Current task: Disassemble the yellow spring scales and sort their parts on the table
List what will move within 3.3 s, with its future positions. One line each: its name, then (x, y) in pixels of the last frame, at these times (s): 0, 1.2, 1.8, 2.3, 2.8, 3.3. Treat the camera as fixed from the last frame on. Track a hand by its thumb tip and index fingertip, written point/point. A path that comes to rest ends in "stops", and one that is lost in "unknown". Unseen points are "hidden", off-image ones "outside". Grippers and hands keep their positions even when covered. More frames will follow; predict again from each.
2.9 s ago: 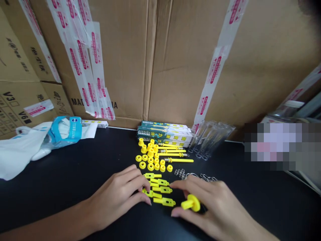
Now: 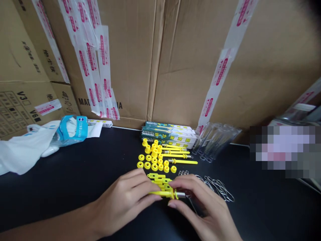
yellow scale rod with collar and metal tip: (167, 194) (197, 156) (182, 162) stops
bent metal wire handle: hidden (197, 200) (197, 200) (197, 200) (195, 201) (200, 207)
left hand: (159, 198)/(164, 195) (145, 172)/(146, 177) (144, 168)/(145, 172) (154, 202)/(170, 185) (148, 196)/(171, 194) (145, 202)/(173, 205)
right hand: (172, 199)/(170, 186) (211, 155)/(208, 152) (197, 165)/(193, 157) (204, 167)/(198, 165) (193, 200)/(185, 191) (195, 193)/(190, 196)

